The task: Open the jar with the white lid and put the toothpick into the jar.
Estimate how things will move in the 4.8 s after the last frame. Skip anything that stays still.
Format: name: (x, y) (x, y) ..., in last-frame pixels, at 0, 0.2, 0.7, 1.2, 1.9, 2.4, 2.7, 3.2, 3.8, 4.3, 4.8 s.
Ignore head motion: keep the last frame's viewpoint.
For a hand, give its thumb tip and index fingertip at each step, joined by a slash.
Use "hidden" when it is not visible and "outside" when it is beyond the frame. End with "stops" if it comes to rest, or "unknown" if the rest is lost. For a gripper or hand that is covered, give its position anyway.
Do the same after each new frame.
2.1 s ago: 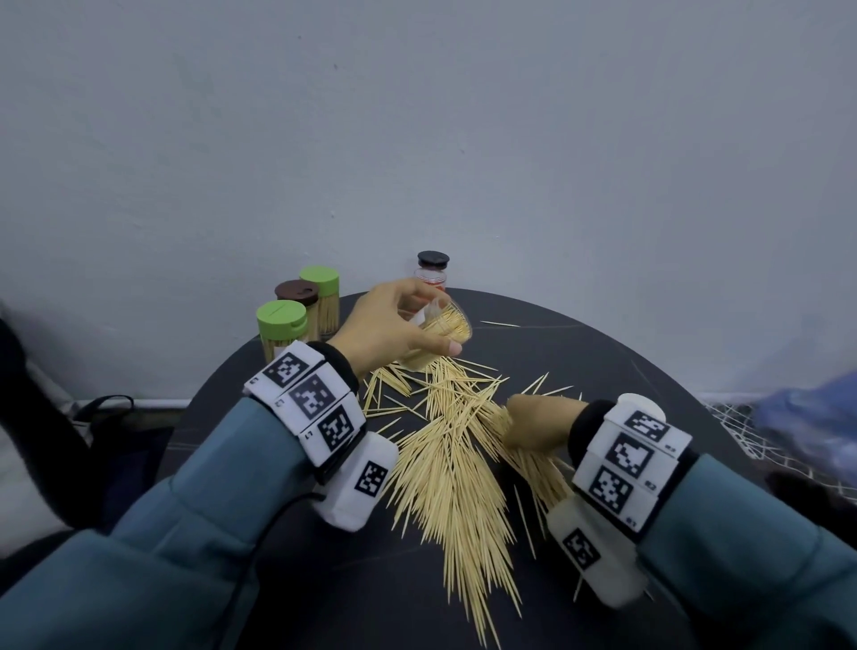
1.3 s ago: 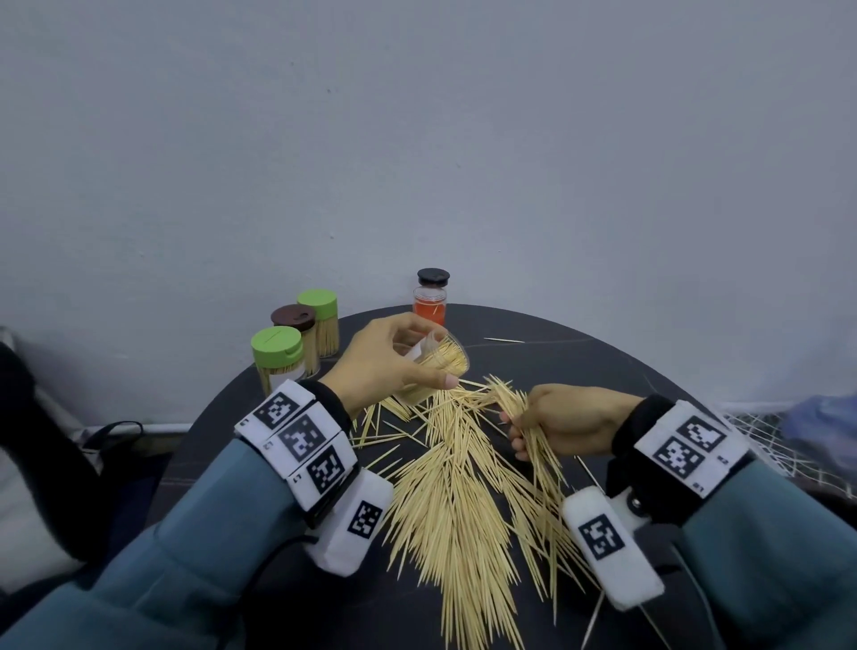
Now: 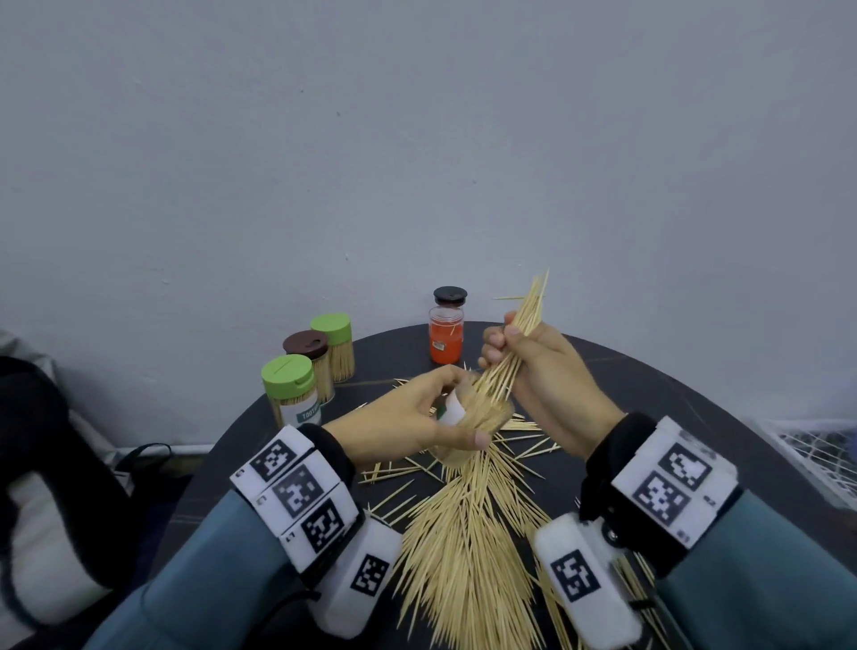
clear plastic toothpick jar: (470, 423) (468, 413) (451, 398) (457, 410) (435, 384) (431, 376) (434, 371) (437, 379) (437, 389) stops
bunch of toothpicks: (516, 342) (506, 343) (482, 363) (482, 386) (452, 361) (446, 354) hidden hidden hidden hidden hidden
bunch of toothpicks: hidden hidden hidden hidden hidden hidden hidden hidden (498, 451) (511, 461) (518, 464)
left hand: (504, 439)/(488, 387) (492, 421)/(484, 375) (476, 418)/(473, 359) (486, 434)/(482, 376) (464, 400)/(451, 352) (453, 396)/(440, 346) (457, 392)/(442, 340) (460, 402)/(448, 345) (464, 412)/(453, 353) stops
right hand: (502, 321)/(498, 319) (495, 325)/(474, 324) (461, 369)/(445, 353) (488, 324)/(461, 351) (489, 350)/(486, 340) (444, 428)/(490, 392) (435, 443)/(472, 415) (466, 433)/(473, 420) (502, 438)/(488, 442) (485, 434)/(485, 436) (490, 418)/(482, 427)

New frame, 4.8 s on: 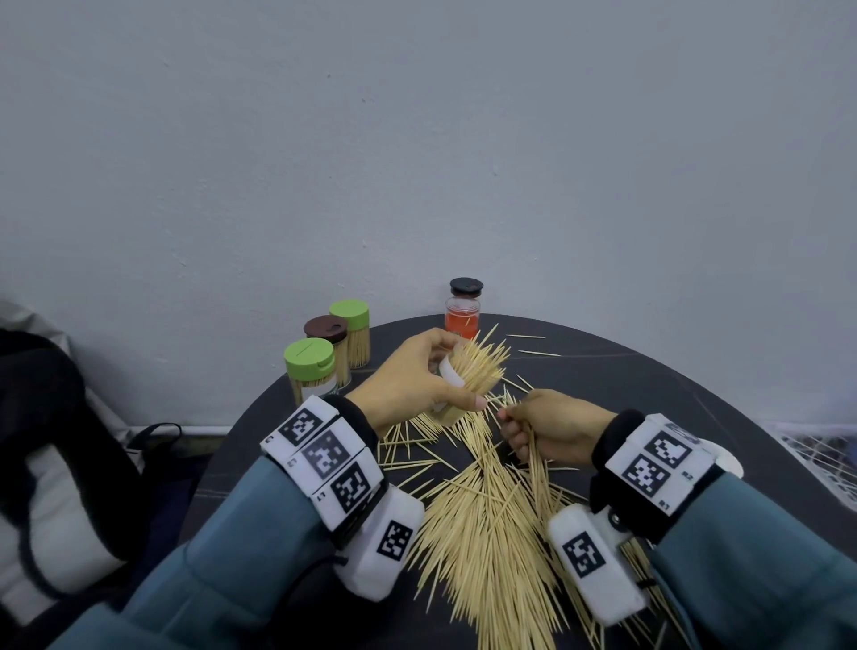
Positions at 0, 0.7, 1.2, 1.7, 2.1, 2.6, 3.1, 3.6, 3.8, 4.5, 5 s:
clear plastic toothpick jar: (461, 378) (467, 394) (484, 400) (481, 399) (481, 396) (471, 377) (456, 375) (454, 373) (453, 373) (467, 378) (462, 373)
bunch of toothpicks: (534, 453) (583, 321) (536, 331) (512, 355) (498, 358) hidden hidden hidden hidden hidden hidden
left hand: (485, 406)/(474, 348) (500, 415)/(488, 362) (510, 408)/(505, 362) (512, 409)/(507, 362) (511, 397)/(505, 360) (497, 391)/(493, 343) (483, 405)/(476, 348) (480, 403)/(471, 346) (480, 405)/(472, 349) (487, 414)/(484, 356) (481, 408)/(478, 349)
right hand: (507, 407)/(500, 415) (606, 270)/(604, 269) (541, 299)/(524, 302) (525, 301)/(489, 312) (517, 314)/(493, 327) (505, 316)/(489, 310) (484, 366)/(488, 357) (481, 366)/(486, 364) (485, 374)/(489, 375) (487, 366)/(498, 372) (488, 369)/(504, 357)

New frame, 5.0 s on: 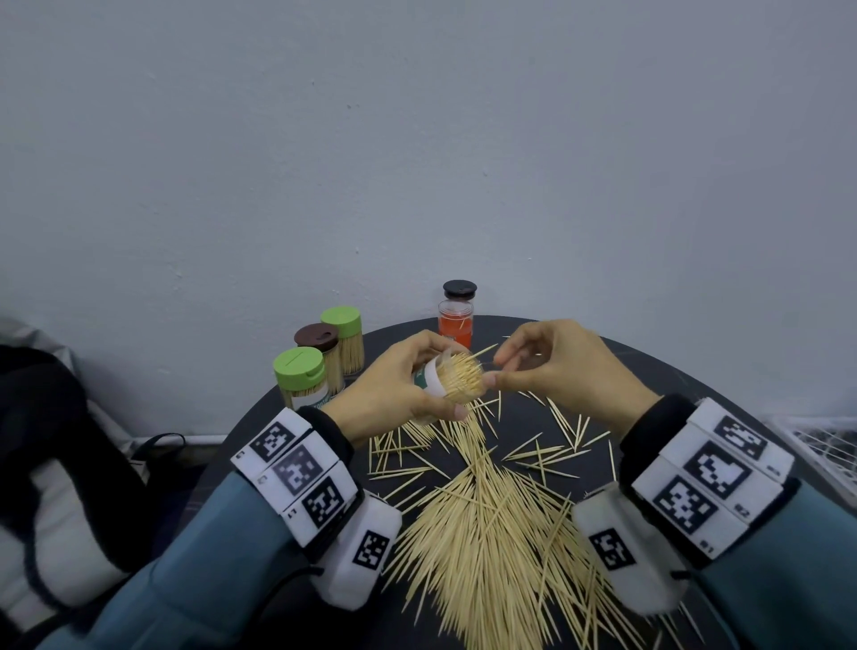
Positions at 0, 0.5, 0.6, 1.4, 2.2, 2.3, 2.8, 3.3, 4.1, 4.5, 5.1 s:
clear plastic toothpick jar: (450, 379) (456, 386) (460, 388) (459, 394) (448, 375) (442, 368) (424, 330) (434, 341) (450, 369) (451, 370) (453, 381)
left hand: (469, 414)/(466, 354) (473, 423)/(474, 361) (475, 428)/(479, 366) (476, 435)/(481, 372) (467, 408)/(462, 348) (463, 400)/(455, 342) (443, 353)/(432, 304) (452, 369)/(441, 315) (468, 403)/(462, 342) (469, 405)/(463, 344) (471, 414)/(467, 354)
right hand: (475, 375)/(491, 361) (484, 366)/(487, 366) (483, 375)/(482, 375) (476, 389)/(484, 384) (508, 357)/(504, 358) (524, 364)/(510, 359) (536, 342)/(533, 320) (547, 365)/(532, 360) (506, 483)/(508, 447) (480, 505)/(513, 467) (484, 491)/(498, 468)

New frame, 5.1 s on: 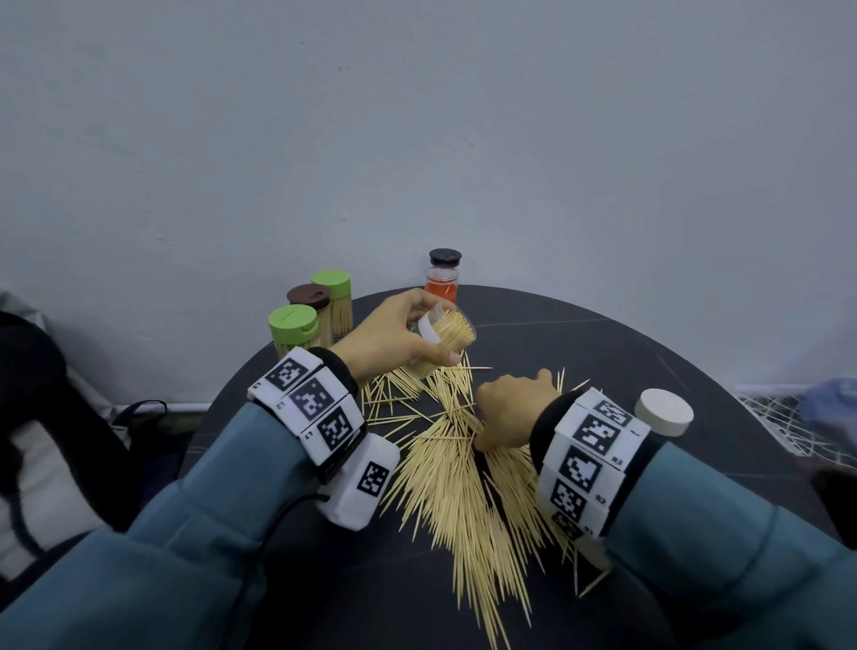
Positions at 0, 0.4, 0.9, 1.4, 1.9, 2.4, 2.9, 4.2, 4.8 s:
clear plastic toothpick jar: (442, 334) (441, 334) (444, 340) (447, 352) (453, 361) (453, 360) (456, 362) (464, 363) (461, 349)
bunch of toothpicks: hidden hidden (520, 398) (525, 348) (506, 307) (498, 315) (489, 315) (480, 347) hidden
left hand: (459, 362)/(455, 310) (459, 361)/(455, 310) (462, 368)/(459, 318) (467, 380)/(464, 329) (470, 387)/(467, 336) (476, 381)/(470, 334) (478, 380)/(470, 337) (482, 387)/(483, 338) (481, 375)/(476, 326)
right hand: (468, 433)/(481, 415) (470, 423)/(472, 408) (494, 395)/(509, 401) (512, 338)/(514, 346) (507, 291)/(496, 295) (491, 308)/(482, 305) (481, 297)/(471, 296) (491, 294)/(472, 290) (511, 349)/(507, 326)

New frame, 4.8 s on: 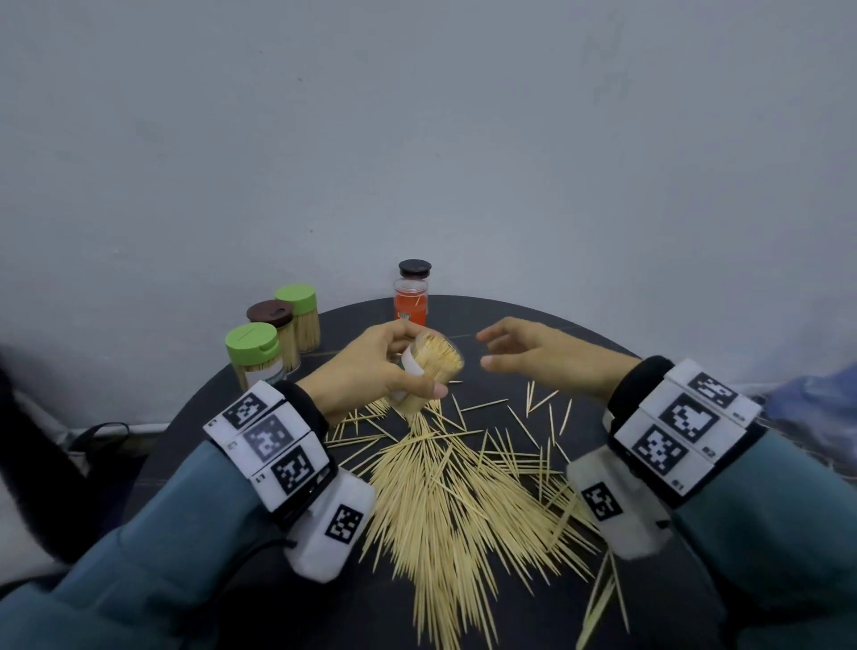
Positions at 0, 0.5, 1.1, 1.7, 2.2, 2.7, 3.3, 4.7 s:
clear plastic toothpick jar: (426, 366) (437, 375) (433, 375) (429, 377) (428, 378) (421, 374) (410, 363) (439, 377)
bunch of toothpicks: hidden hidden hidden (499, 469) (511, 457) (490, 425) (490, 390) (467, 320)
left hand: (446, 393)/(442, 341) (458, 403)/(453, 348) (453, 401)/(450, 349) (448, 403)/(442, 348) (448, 403)/(442, 352) (445, 398)/(436, 345) (444, 371)/(428, 340) (462, 391)/(460, 342)
right hand: (477, 365)/(474, 340) (647, 611)/(597, 459) (509, 548)/(540, 475) (490, 482)/(494, 462) (487, 437)/(486, 458) (467, 410)/(458, 418) (466, 375)/(459, 375) (461, 304)/(446, 303)

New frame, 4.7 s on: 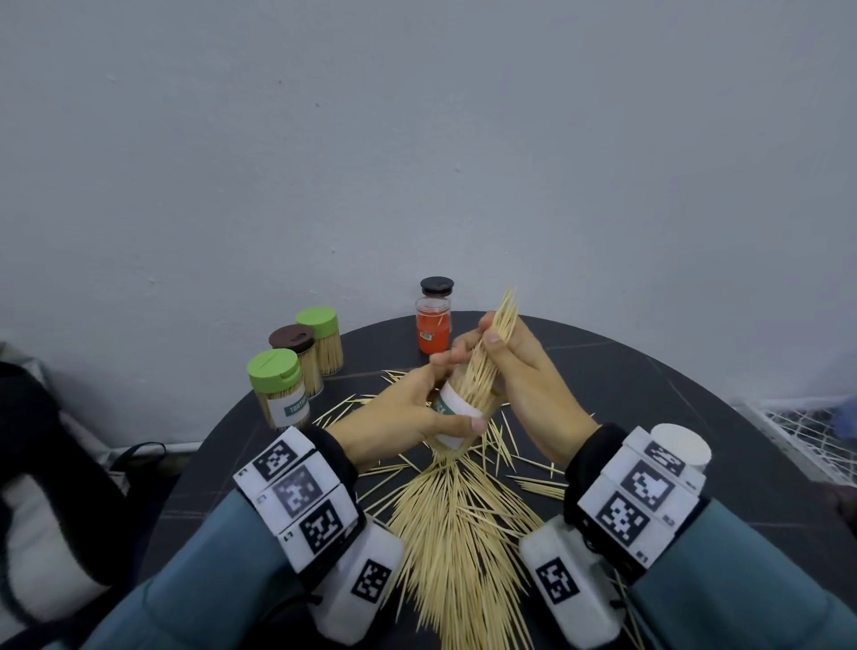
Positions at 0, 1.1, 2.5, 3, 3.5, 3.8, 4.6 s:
clear plastic toothpick jar: (462, 405) (452, 391) (429, 370) (428, 371) (389, 341) (372, 321) (333, 309)
bunch of toothpicks: (490, 346) (465, 361) hidden hidden hidden hidden hidden
left hand: (487, 420)/(484, 367) (474, 404)/(474, 363) (450, 395)/(442, 343) (444, 401)/(445, 340) (406, 361)/(399, 308) (388, 344)/(384, 290) (352, 324)/(346, 273)
right hand: (483, 328)/(467, 328) (477, 335)/(436, 337) (461, 350)/(431, 333) (460, 370)/(426, 356) (458, 400)/(455, 369) (420, 384)/(427, 358) (390, 394)/(377, 365)

